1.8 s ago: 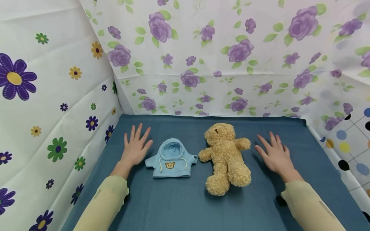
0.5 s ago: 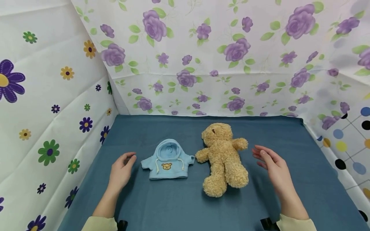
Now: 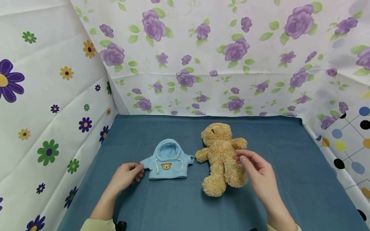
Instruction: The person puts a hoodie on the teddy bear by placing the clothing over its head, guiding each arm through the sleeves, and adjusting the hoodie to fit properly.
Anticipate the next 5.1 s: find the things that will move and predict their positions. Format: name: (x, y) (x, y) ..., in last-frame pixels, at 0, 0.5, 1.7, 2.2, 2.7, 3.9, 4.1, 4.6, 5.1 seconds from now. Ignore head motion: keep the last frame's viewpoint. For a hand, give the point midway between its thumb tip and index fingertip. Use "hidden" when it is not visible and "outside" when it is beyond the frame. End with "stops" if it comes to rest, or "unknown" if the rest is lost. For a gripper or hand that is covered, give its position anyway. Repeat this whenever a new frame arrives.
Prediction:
small light blue hoodie: (168, 161) (168, 161) (166, 162) (166, 158) (173, 152) (204, 114) (211, 120) (217, 128) (216, 128)
left hand: (143, 168) (151, 173) (151, 165) (151, 158) (158, 149) (189, 120) (194, 123) (200, 132) (204, 137)
right hand: (234, 153) (177, 171) (175, 167) (173, 158) (185, 151) (219, 115) (225, 119) (230, 130) (227, 132)

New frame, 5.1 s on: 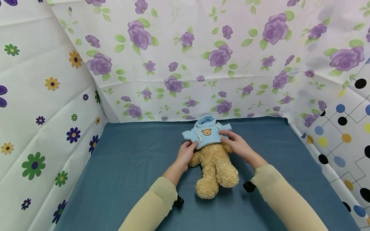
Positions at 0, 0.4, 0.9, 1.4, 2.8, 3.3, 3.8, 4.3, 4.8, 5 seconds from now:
small light blue hoodie: (206, 131) (206, 132) (201, 135) (192, 138) (192, 138) (191, 138) (191, 132) (187, 129) stops
tan plush teddy bear: (213, 158) (213, 158) (204, 162) (193, 166) stops
left hand: (194, 141) (195, 142) (188, 144) (179, 148) (180, 146) (180, 144) (179, 135) (173, 135) (176, 139) (178, 140)
right hand: (216, 134) (217, 136) (210, 143) (201, 147) (205, 145) (200, 139) (202, 129) (199, 128) (201, 134) (202, 137)

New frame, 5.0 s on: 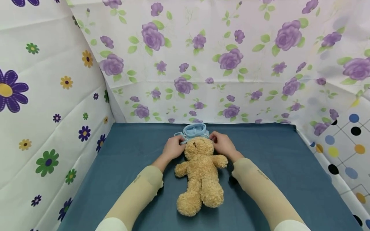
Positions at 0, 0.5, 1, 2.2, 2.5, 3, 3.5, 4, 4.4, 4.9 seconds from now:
small light blue hoodie: (195, 132) (197, 132) (198, 133) (203, 136) (203, 137) (204, 141) stops
tan plush teddy bear: (201, 170) (201, 171) (203, 170) (206, 170) (205, 169) (206, 169) stops
left hand: (184, 142) (188, 142) (191, 145) (196, 150) (194, 152) (190, 153) (190, 151) (192, 150) (189, 148) (189, 148)
right hand: (208, 140) (210, 136) (209, 140) (210, 148) (209, 150) (213, 152) stops

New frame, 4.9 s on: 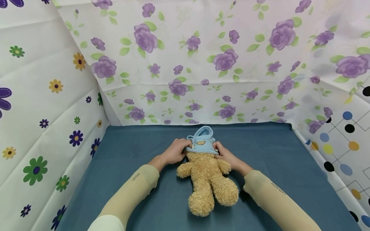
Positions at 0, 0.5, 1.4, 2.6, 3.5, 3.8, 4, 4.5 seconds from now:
small light blue hoodie: (202, 142) (202, 142) (201, 143) (198, 144) (200, 143) (199, 144) (201, 149) (200, 151)
left hand: (186, 150) (188, 150) (185, 150) (182, 154) (190, 151) (188, 157) (190, 162) (190, 164)
right hand: (211, 150) (211, 151) (210, 154) (203, 152) (203, 150) (201, 151) (205, 152) (205, 163)

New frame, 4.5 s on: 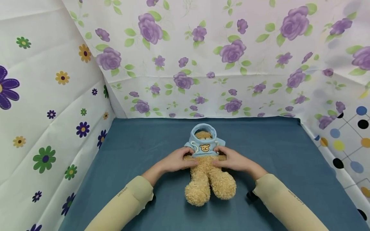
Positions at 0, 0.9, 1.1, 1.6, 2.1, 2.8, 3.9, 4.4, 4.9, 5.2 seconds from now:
small light blue hoodie: (204, 145) (205, 147) (205, 146) (209, 149) (212, 150) (208, 150) (201, 150) stops
left hand: (194, 158) (196, 160) (197, 160) (199, 166) (202, 168) (194, 162) (184, 160) (184, 162) (188, 163) (187, 159)
right hand: (209, 157) (209, 159) (208, 158) (214, 164) (220, 166) (218, 164) (214, 160) stops

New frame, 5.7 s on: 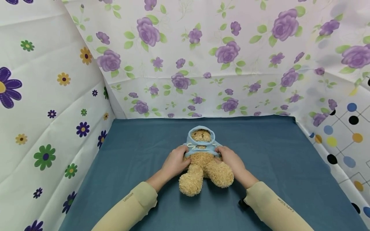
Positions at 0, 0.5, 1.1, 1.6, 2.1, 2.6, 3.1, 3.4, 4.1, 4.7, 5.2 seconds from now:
left hand: (186, 156) (186, 160) (186, 154) (178, 147) (180, 148) (184, 151) (188, 156) (187, 158) (187, 155) (184, 153) (180, 147)
right hand: (211, 155) (213, 159) (211, 156) (221, 145) (226, 142) (225, 144) (225, 144) (224, 145) (222, 147) (219, 148) (219, 149)

